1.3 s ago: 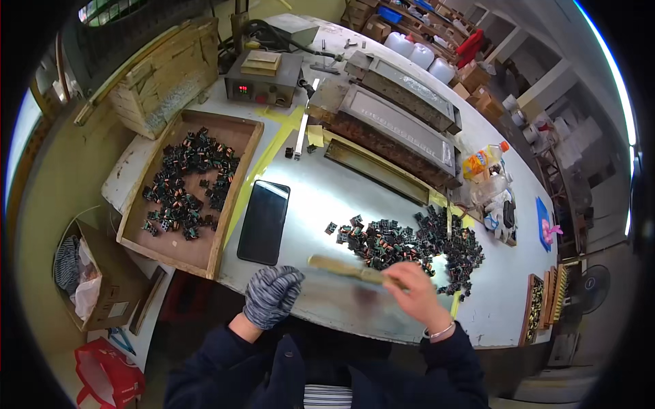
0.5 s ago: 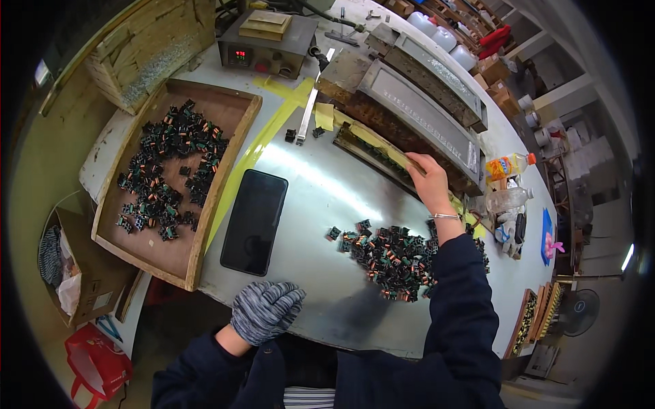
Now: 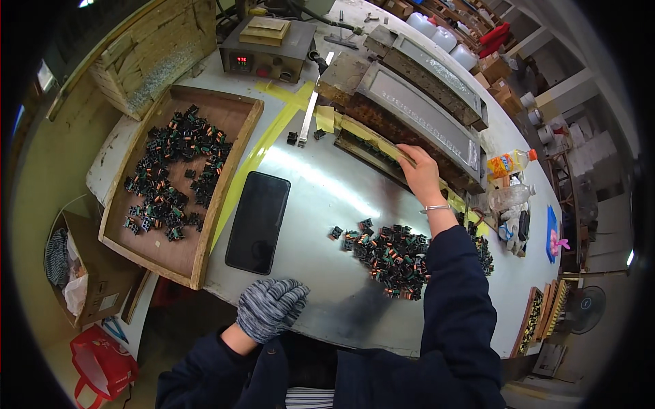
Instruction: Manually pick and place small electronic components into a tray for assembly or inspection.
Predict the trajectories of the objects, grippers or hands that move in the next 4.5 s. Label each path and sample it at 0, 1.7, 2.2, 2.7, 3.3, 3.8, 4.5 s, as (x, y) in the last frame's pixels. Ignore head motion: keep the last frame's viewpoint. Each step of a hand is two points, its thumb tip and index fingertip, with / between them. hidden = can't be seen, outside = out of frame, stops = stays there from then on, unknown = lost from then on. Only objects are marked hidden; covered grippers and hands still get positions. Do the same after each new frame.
yellow taped holder bar: (392, 151) hidden hidden (420, 101) (421, 102) (441, 102) (430, 360)
row of small black components: (379, 152) hidden hidden (415, 109) (416, 109) (436, 113) (441, 348)
left hand: (299, 299)/(305, 290) (306, 290)/(310, 276) (306, 289)/(310, 277) (305, 290)/(309, 277) (305, 291)/(309, 278) (301, 303)/(307, 296) (370, 376)/(364, 355)

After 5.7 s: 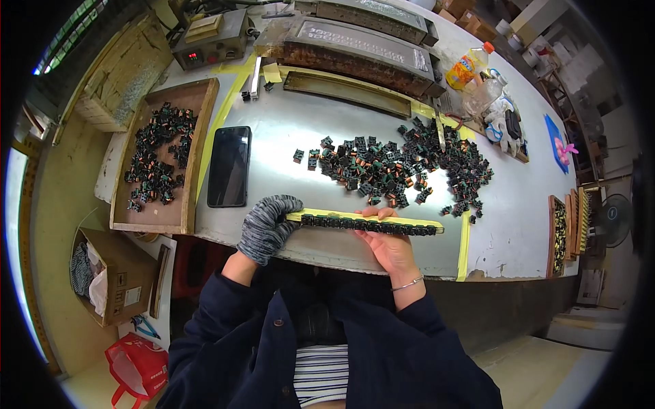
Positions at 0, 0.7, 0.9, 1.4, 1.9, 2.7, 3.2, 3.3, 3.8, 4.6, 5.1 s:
yellow taped holder bar: (365, 220) (369, 221) (370, 221) (365, 219) (362, 220) (201, 265) (125, 225) (105, 226) (144, 254) (341, 254) (347, 253)
row of small black components: (368, 225) (374, 228) (376, 221) (373, 206) (367, 207) (144, 317) (89, 260) (94, 240) hidden hidden hidden
left hand: (300, 223)/(297, 206) (301, 221)/(303, 207) (308, 223)/(303, 208) (305, 223)/(296, 211) (300, 225)/(290, 218) (121, 309)/(85, 273) (79, 264)/(69, 253) (86, 258)/(76, 247) (72, 290)/(58, 287) (121, 210)/(118, 212) (306, 226)/(304, 212)
right hand: (369, 231)/(380, 218) (376, 233)/(386, 219) (378, 230)/(384, 217) (381, 223)/(377, 208) (378, 225)/(374, 210) (149, 317)/(132, 293) (66, 294)/(59, 273) (59, 282)/(52, 262) (83, 243)/(85, 255) (344, 279)/(320, 260) (356, 276)/(355, 256)

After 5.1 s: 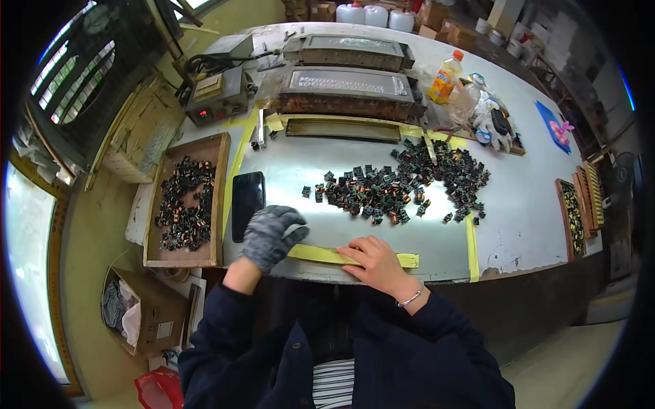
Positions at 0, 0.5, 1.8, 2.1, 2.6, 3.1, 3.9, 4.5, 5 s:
small black coil component: hidden hidden hidden hidden hidden (339, 218) (339, 218) (331, 238) (341, 247)
small black coil component: hidden hidden hidden hidden hidden hidden (397, 222) (387, 247) (381, 247)
left hand: (302, 229)/(299, 219) (327, 209)/(324, 195) (356, 240)/(351, 235) (358, 241)/(353, 234) (353, 219)/(355, 210) (344, 244)/(341, 241) (345, 243)/(344, 235) (332, 238)/(330, 235) (338, 246)/(335, 242)
right hand: (348, 267)/(343, 250) (375, 225)/(379, 215) (370, 241)/(370, 240) (371, 241)/(371, 236) (383, 223)/(385, 220) (384, 233)/(387, 228) (384, 242)/(383, 237) (392, 246)/(393, 240) (386, 248)/(385, 242)

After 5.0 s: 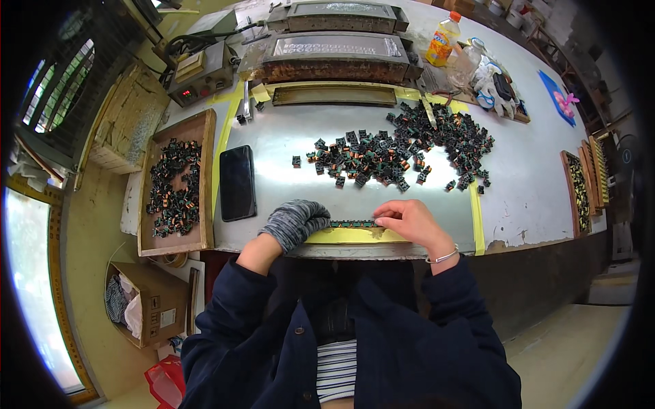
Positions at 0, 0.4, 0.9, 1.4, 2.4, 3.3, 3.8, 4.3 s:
small black coil component: (403, 186) (406, 189) (389, 220) (388, 221) (388, 221) (388, 221) hidden hidden
left hand: (325, 221)/(322, 216) (335, 200)/(337, 183) (310, 220)/(311, 217) (312, 219)/(312, 216) (347, 213)/(334, 204) (307, 197)/(313, 191) (303, 222)/(307, 213) (304, 218)/(302, 215)
right hand: (382, 222)/(380, 215) (402, 193)/(411, 188) (396, 222)/(393, 217) (391, 219)/(386, 210) (370, 212)/(380, 201) (410, 203)/(411, 196) (409, 220)/(406, 217) (406, 213)/(407, 209)

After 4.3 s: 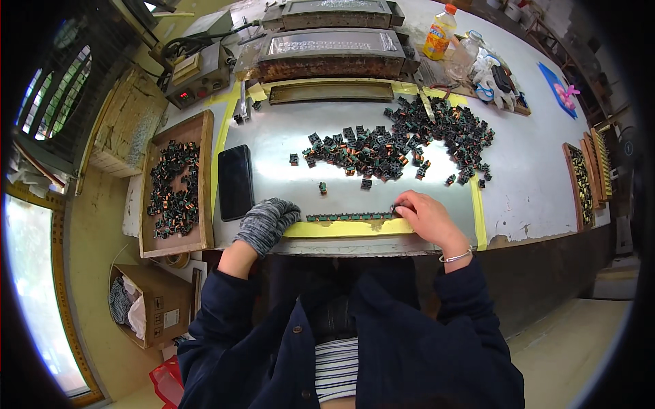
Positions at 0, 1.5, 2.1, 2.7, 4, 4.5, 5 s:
yellow taped holder bar: (346, 229) (346, 229) (341, 230) (339, 232) (320, 219) (297, 154) (262, 74)
row of small black components: (350, 217) (350, 217) (350, 217) (341, 220) hidden (277, 160) (251, 81)
small black coil component: (322, 188) (322, 188) (284, 210) (288, 222) hidden hidden hidden
left hand: (295, 216)/(294, 213) (302, 194)/(301, 189) (282, 207)/(285, 204) (285, 218)/(287, 210) (253, 222)/(252, 206) (237, 210)/(236, 199) (223, 194)/(222, 188)
right hand: (400, 208)/(401, 204) (399, 212)/(398, 206) (396, 238)/(393, 206) (394, 240)/(390, 207) (340, 228)/(341, 209) (295, 154)/(290, 142) (263, 73)/(259, 67)

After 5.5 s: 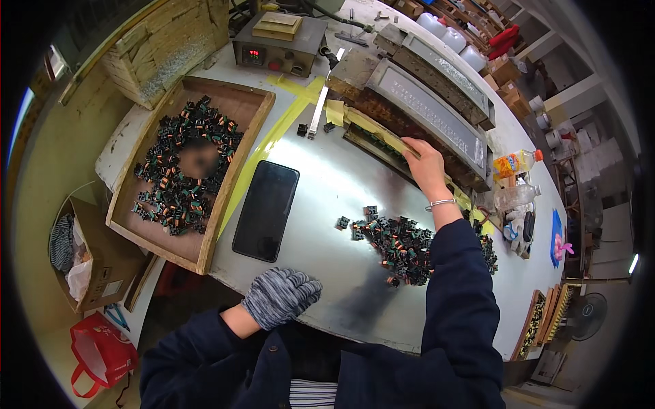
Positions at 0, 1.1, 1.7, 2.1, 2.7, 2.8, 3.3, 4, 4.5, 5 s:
yellow taped holder bar: (397, 143) (442, 91) (437, 94) (436, 94) (437, 93) (438, 93) (436, 93) (467, 109) (383, 318) (391, 334)
row of small black components: (383, 144) (436, 100) (433, 102) (431, 102) (433, 102) (433, 102) (432, 101) (456, 113) (389, 305) (401, 326)
left hand: (313, 296)/(315, 288) (326, 280)/(330, 271) (325, 278)/(329, 270) (323, 278)/(327, 270) (323, 278)/(328, 270) (323, 279)/(328, 270) (321, 278)/(326, 270) (319, 305)/(323, 297) (320, 337)/(309, 306) (330, 341)/(321, 325)
right hand: (405, 151)/(405, 139) (450, 104)/(449, 93) (446, 106)/(445, 95) (446, 106)/(445, 95) (447, 106)/(446, 95) (447, 106)/(446, 95) (446, 105)/(445, 95) (469, 118)/(470, 105) (398, 315)/(402, 298) (398, 338)/(401, 328)

